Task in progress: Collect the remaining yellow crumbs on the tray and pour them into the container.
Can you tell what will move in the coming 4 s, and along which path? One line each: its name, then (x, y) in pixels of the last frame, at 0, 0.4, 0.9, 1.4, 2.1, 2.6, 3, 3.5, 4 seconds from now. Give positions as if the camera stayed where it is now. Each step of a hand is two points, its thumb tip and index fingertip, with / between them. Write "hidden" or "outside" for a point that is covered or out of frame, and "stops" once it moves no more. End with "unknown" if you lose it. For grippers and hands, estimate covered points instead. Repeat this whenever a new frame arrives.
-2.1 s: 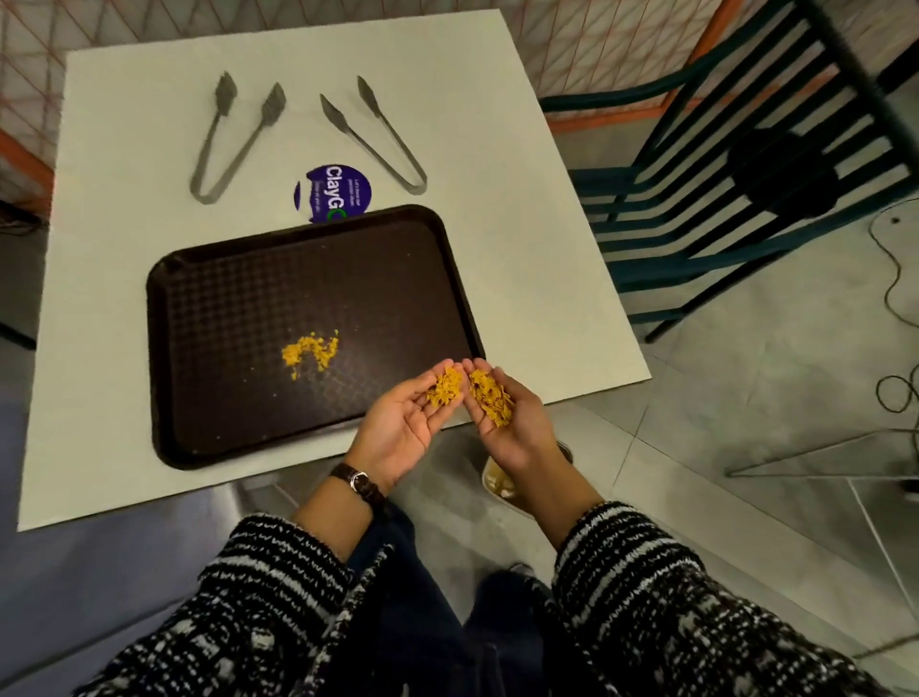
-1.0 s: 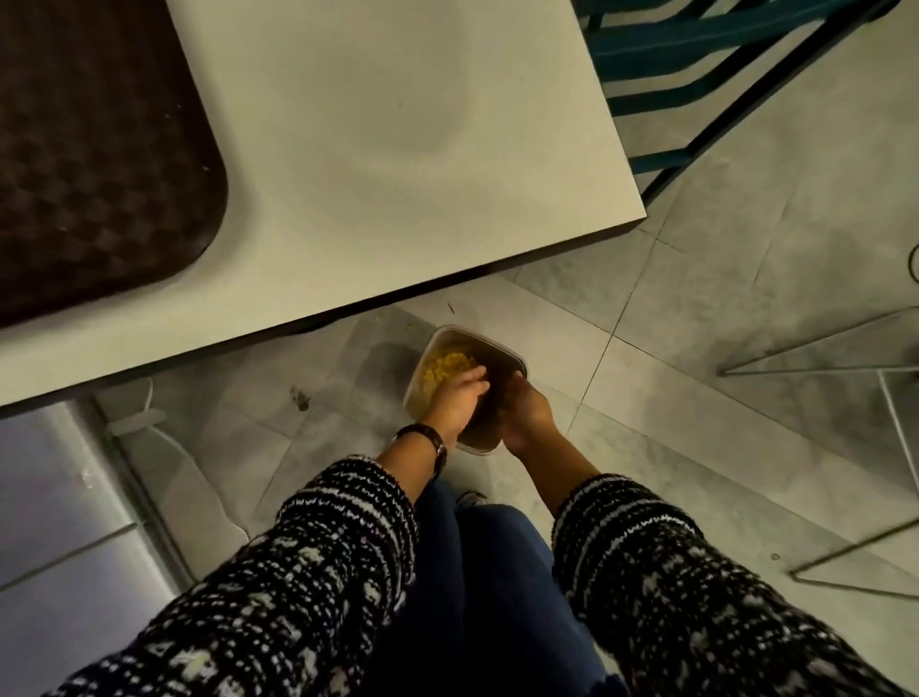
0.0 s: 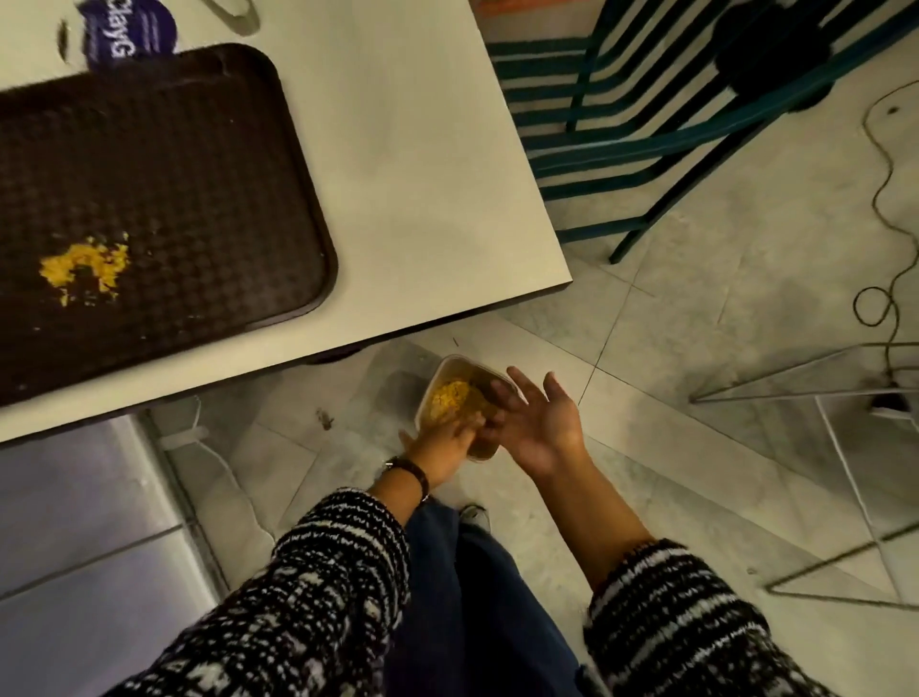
brown plastic tray: (129, 223) (129, 223) (129, 223) (216, 255) (286, 398) (473, 445) (634, 497) (543, 493) (492, 472)
small pile of yellow crumbs: (85, 267) (85, 267) (85, 267) (85, 267) (191, 421) (425, 467) (619, 491) (525, 481) (475, 465)
left hand: (481, 421)/(483, 413) (387, 421)/(409, 396) outside/(22, 319) outside (149, 591)/(167, 564) (289, 648)/(318, 622) (489, 574)/(498, 552) (415, 606)/(413, 557) (389, 549)/(378, 530)
right hand: (550, 374)/(506, 371) (485, 388)/(448, 367) (172, 177)/(169, 169) (188, 97)/(162, 52) (442, 412)/(422, 377) (628, 576)/(602, 581) (803, 684)/(757, 684) (634, 581)/(623, 585) (540, 507)/(547, 520)

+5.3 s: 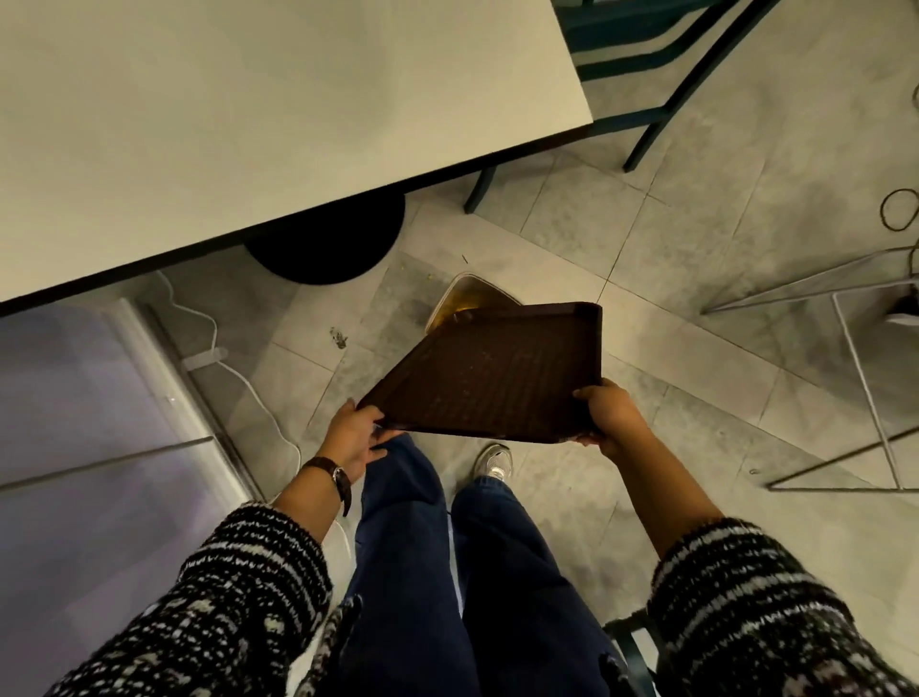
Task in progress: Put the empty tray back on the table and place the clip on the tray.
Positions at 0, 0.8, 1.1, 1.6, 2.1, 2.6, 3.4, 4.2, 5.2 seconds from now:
brown plastic tray: (495, 371) (803, 661) (348, 368) (226, 310) (98, 262) (26, 235) (101, 82) (102, 15) outside
left hand: (383, 415)/(382, 398) outside (3, 639)/outside (175, 518)/(161, 477) (58, 487)/(46, 448) outside outside outside outside

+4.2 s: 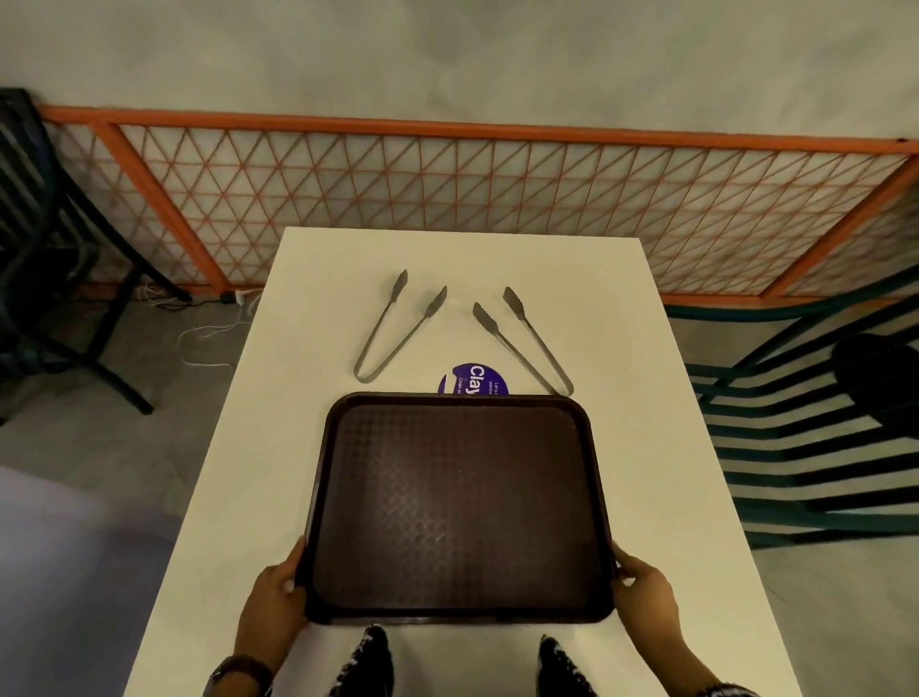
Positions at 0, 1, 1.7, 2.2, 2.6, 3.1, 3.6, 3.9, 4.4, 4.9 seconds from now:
metal tongs: (395, 328) (395, 328) (398, 327) (399, 327) (375, 329) (382, 471) (384, 474) (384, 486) stops
metal tongs: (527, 342) (517, 336) (512, 356) (515, 486) (508, 494) stops
left hand: (298, 579)/(305, 526) (373, 454)/(384, 439) (374, 376)/(390, 359) (401, 356)/(376, 324) (382, 364)/(350, 333) (394, 518)/(353, 479) (387, 510)/(346, 482) (345, 514)/(338, 486) (348, 513)/(349, 484) (349, 522)/(350, 490)
right hand: (614, 575)/(607, 542) (516, 366)/(537, 339) (533, 389)/(535, 348) (524, 526)/(535, 489) (517, 541)/(535, 503) (513, 536)/(543, 490) (511, 527)/(543, 491) (511, 535)/(534, 491) (485, 527)/(523, 490) (487, 520)/(528, 486)

